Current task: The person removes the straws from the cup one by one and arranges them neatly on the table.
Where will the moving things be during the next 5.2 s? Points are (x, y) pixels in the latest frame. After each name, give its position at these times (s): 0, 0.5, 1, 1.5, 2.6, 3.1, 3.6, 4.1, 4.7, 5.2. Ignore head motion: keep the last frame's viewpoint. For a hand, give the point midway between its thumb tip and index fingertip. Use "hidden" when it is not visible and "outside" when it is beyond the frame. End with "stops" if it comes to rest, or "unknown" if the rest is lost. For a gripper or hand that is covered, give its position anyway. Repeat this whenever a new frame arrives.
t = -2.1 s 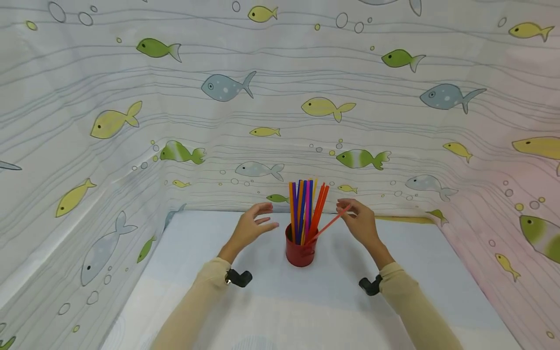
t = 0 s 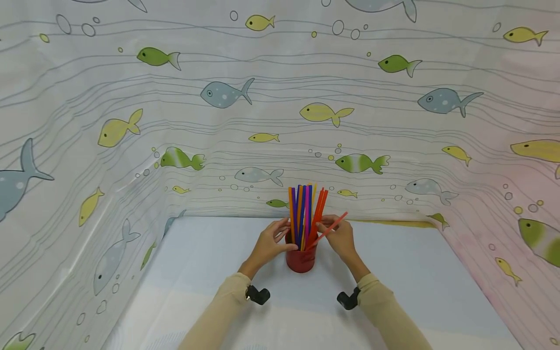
red straw: (318, 222) (321, 214) (333, 199) (344, 190) (338, 244) (338, 260) (338, 266) (338, 268) stops
right hand: (313, 223) (318, 213) (330, 195) (343, 183) (335, 232) (334, 247) (333, 254) (332, 255) (331, 257) (329, 234)

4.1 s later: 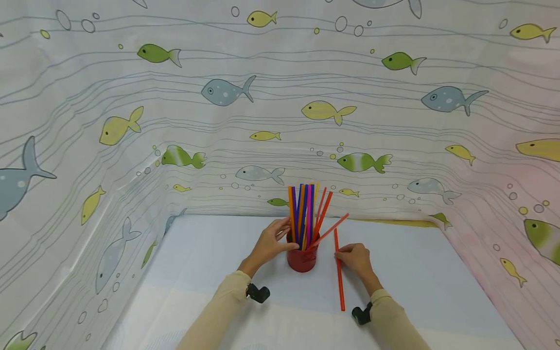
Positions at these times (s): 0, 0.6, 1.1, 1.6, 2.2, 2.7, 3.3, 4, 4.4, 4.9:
red straw: (319, 223) (319, 223) (319, 223) (319, 223) (320, 223) (319, 223) (322, 219) (339, 198) (356, 195) (350, 228)
right hand: (334, 255) (333, 256) (331, 234) (318, 224) (315, 227) (314, 226) (318, 220) (334, 196) (352, 188) (346, 218)

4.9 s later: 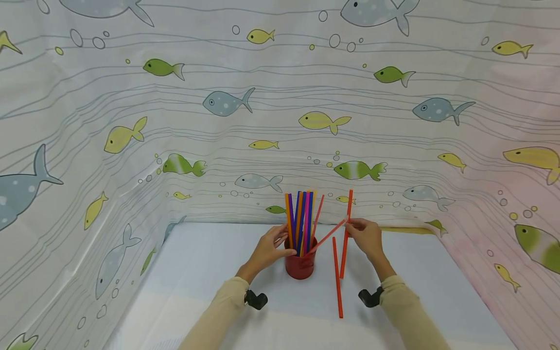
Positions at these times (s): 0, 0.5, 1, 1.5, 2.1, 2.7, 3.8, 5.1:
red straw: (347, 233) (344, 260) (344, 268) (342, 272) (342, 273) (338, 275) stops
right hand: (343, 224) (339, 248) (338, 257) (337, 260) (337, 262) (336, 261) (309, 229) (299, 230)

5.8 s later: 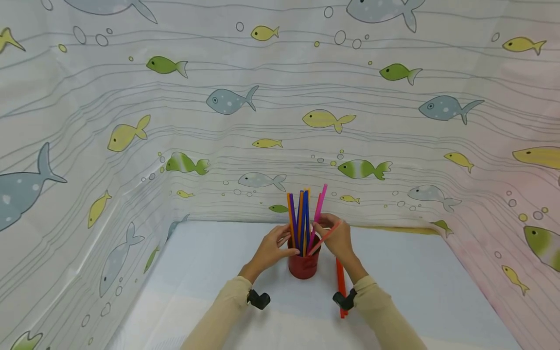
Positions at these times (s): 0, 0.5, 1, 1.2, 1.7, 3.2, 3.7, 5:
pink straw: (317, 219) (327, 205) (347, 197) (347, 213) (345, 244) (345, 272) stops
right hand: (310, 221) (321, 203) (341, 194) (343, 206) (340, 235) (341, 261) (340, 255) (304, 226)

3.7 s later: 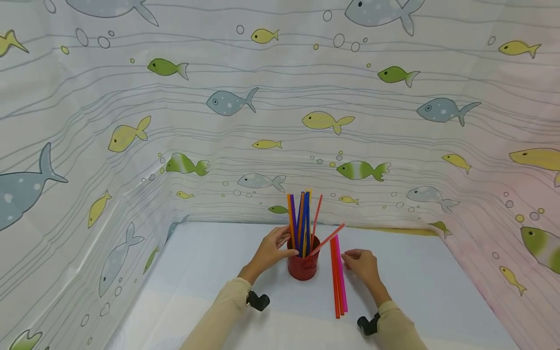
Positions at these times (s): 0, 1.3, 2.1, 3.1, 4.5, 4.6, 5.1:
blue straw: (307, 224) (307, 224) (304, 225) (313, 214) (344, 217) (344, 222) (345, 245)
right hand: (339, 256) (303, 227) (298, 229) (308, 214) (341, 210) (342, 215) (341, 237)

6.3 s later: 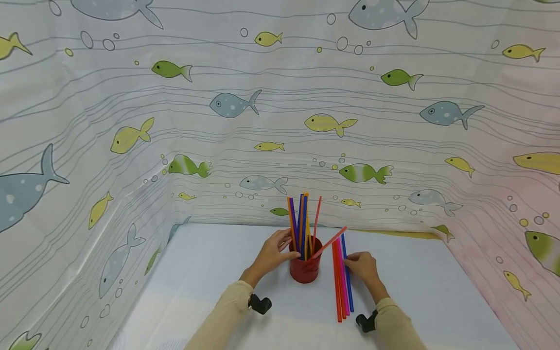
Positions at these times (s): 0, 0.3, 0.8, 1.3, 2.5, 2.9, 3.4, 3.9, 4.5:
blue straw: (304, 228) (304, 228) (304, 228) (304, 228) (304, 228) (303, 228) (305, 228) (309, 219) (321, 207)
right hand: (342, 262) (342, 263) (342, 251) (327, 233) (299, 233) (297, 234) (298, 234) (303, 223) (317, 206)

